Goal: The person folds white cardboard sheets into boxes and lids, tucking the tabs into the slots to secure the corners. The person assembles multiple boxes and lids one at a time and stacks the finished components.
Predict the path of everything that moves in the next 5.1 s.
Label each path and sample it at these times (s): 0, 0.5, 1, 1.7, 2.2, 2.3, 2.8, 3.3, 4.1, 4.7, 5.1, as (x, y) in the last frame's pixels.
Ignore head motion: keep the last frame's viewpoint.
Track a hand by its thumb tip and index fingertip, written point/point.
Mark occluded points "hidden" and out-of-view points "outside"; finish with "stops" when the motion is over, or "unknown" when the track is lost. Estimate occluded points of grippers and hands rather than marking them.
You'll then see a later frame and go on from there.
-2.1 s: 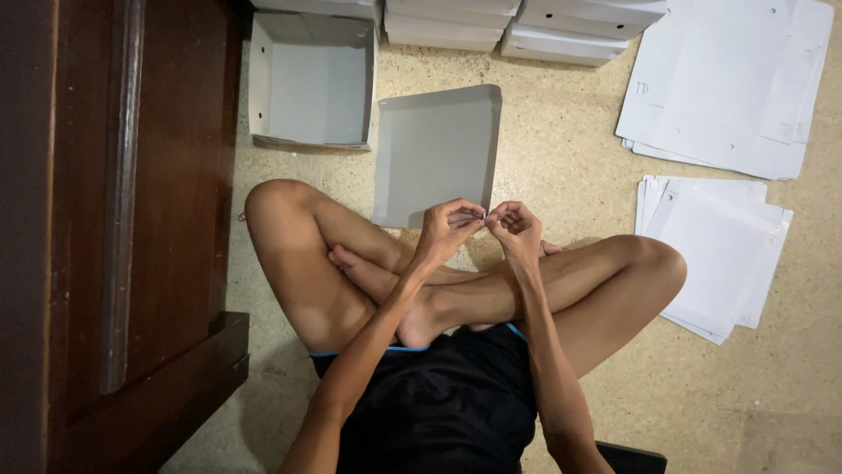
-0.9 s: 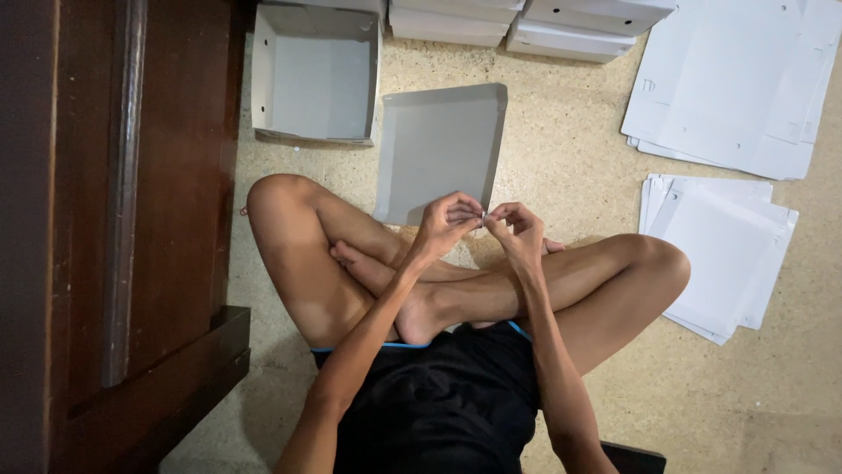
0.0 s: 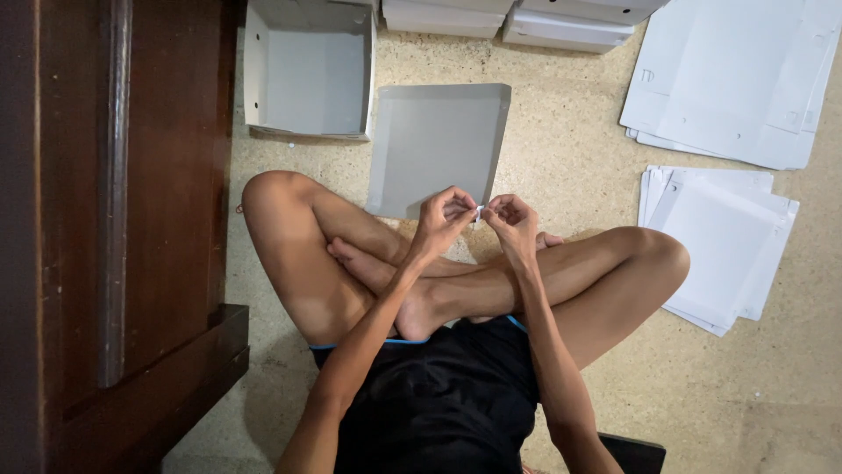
grey and white cardboard box lid: (438, 151) (437, 151) (436, 152) (439, 149) (438, 152) (438, 152) (436, 152) (435, 151) (422, 143) (404, 136) (399, 142)
left hand: (478, 212)/(475, 205) (478, 208)/(481, 205) (484, 208)/(483, 208) (484, 205)/(486, 204) (480, 208)/(485, 204) (483, 209)/(488, 206) (480, 212)/(485, 200) (482, 215)/(475, 205) (474, 213)/(461, 209) (460, 206)/(445, 193) (463, 208)/(446, 197)
right hand: (482, 212)/(489, 208) (488, 209)/(496, 202) (488, 209)/(496, 202) (489, 208)/(498, 203) (484, 212)/(495, 203) (483, 212)/(495, 205) (481, 214)/(496, 206) (480, 217)/(491, 209) (474, 220)/(478, 210) (463, 208)/(466, 199) (463, 210)/(459, 208)

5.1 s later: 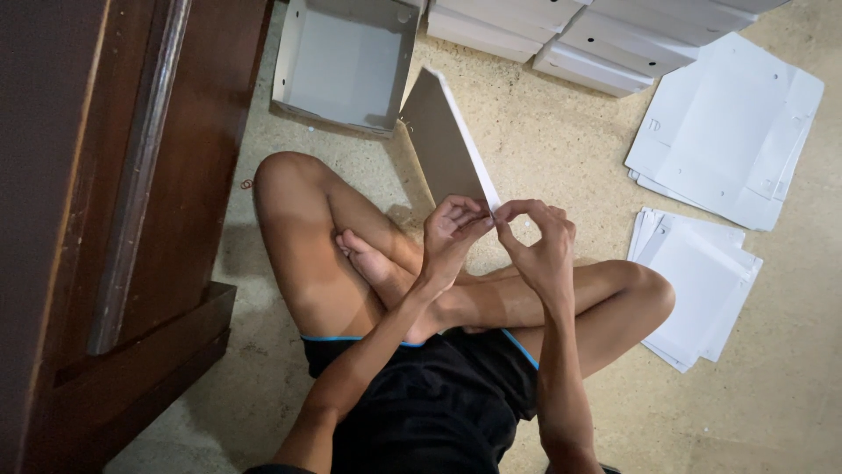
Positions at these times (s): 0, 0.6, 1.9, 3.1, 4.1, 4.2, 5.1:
grey and white cardboard box lid: (446, 147) (449, 156) (486, 180) stops
left hand: (496, 221)/(479, 207) (493, 226)/(477, 210) (547, 242)/(546, 238) (542, 247)/(547, 237) (541, 247)/(547, 236) (541, 247)/(545, 236) (535, 251)/(541, 237)
right hand: (498, 222)/(497, 220) (498, 226)/(496, 226) (546, 243)/(550, 237) (543, 243)/(552, 238) (540, 247)/(554, 240) stops

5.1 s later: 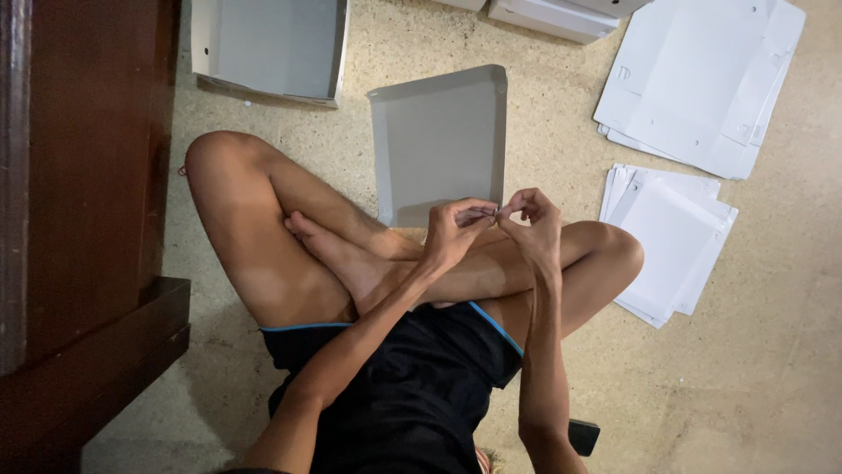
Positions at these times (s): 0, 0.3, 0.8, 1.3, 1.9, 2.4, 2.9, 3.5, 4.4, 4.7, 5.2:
grey and white cardboard box lid: (439, 149) (437, 149) (405, 157) (414, 147) (405, 144) (405, 146) (408, 144) (411, 154) (443, 152) stops
left hand: (492, 221)/(498, 206) (486, 224)/(490, 209) (469, 236)/(469, 219) (471, 222)/(469, 216) (464, 219)/(466, 211) (463, 221)/(465, 213) (461, 221)/(467, 214) (460, 231)/(465, 225) (499, 202)/(498, 204) (498, 204)/(495, 206) (486, 197)/(486, 203)
right hand: (497, 218)/(509, 206) (494, 228)/(500, 207) (475, 240)/(474, 224) (471, 222)/(478, 212) (463, 218)/(473, 210) (466, 212)/(472, 208) (469, 218)/(477, 208) (464, 236)/(469, 228) (504, 207)/(514, 199) (508, 203)/(511, 199) (504, 203)/(504, 199)

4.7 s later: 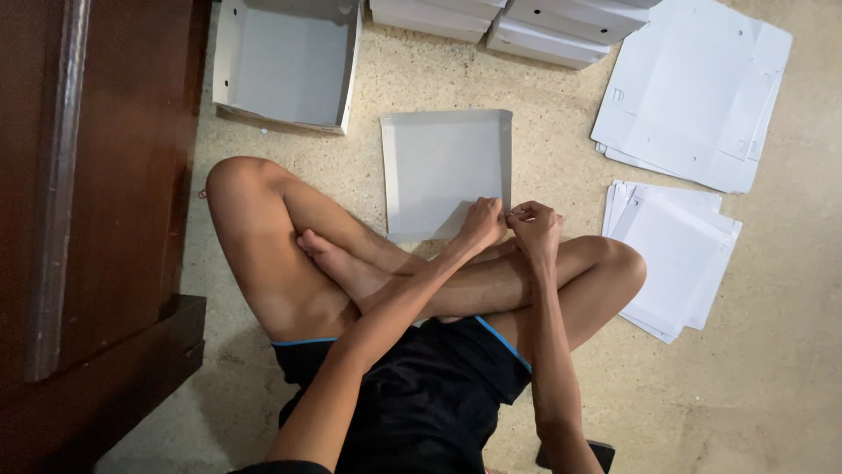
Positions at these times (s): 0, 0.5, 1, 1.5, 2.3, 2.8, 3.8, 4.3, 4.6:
grey and white cardboard box lid: (447, 174) (446, 172) (446, 171) (450, 170) (469, 175) (476, 175) (484, 175) (476, 131) (461, 150)
left hand: (500, 219)/(497, 220) (489, 213)/(489, 218) (492, 212)/(493, 207) (509, 137)/(511, 111) (537, 131)/(539, 122) (547, 138)/(546, 130) (549, 143)/(554, 134) (561, 150)/(557, 142) (531, 193)/(530, 192)
right hand: (509, 217)/(513, 213) (506, 218)/(507, 214) (504, 217)/(507, 216) (500, 217)/(513, 217) (530, 143)/(530, 140) (545, 149)/(544, 141) (552, 147)/(551, 138) (553, 155)/(549, 148) (551, 172)/(547, 171)

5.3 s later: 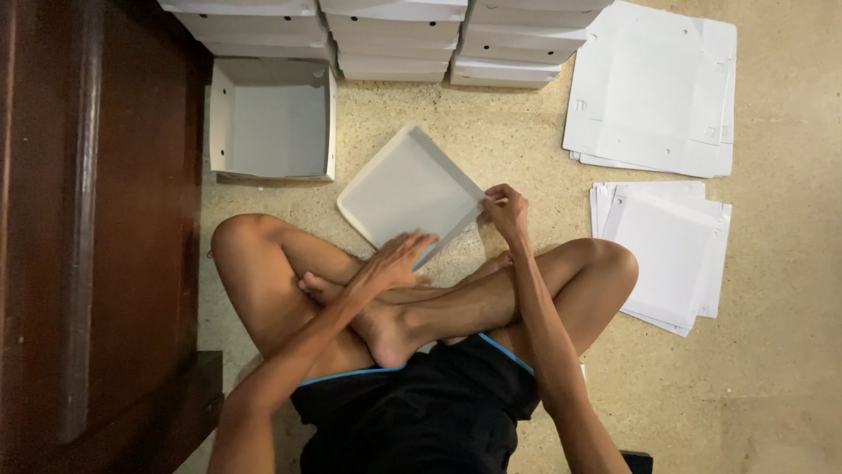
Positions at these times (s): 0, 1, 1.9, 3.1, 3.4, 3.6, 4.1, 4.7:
grey and white cardboard box lid: (413, 198) (420, 185) (404, 183) (400, 178) (406, 183) (411, 185) (418, 189) (415, 206)
left hand: (436, 281)/(438, 238) (465, 241)/(467, 236) (452, 231)/(456, 221) (453, 226)/(453, 216) (460, 237)/(459, 224) (455, 239)/(461, 225) (458, 242)/(458, 224) (478, 159)/(482, 157)
right hand: (482, 203)/(485, 193) (477, 227)/(477, 224) (462, 221)/(468, 213) (450, 227)/(464, 213) (459, 233)/(458, 222) (462, 233)/(461, 225) (463, 226)/(473, 221) (475, 199)/(477, 178)

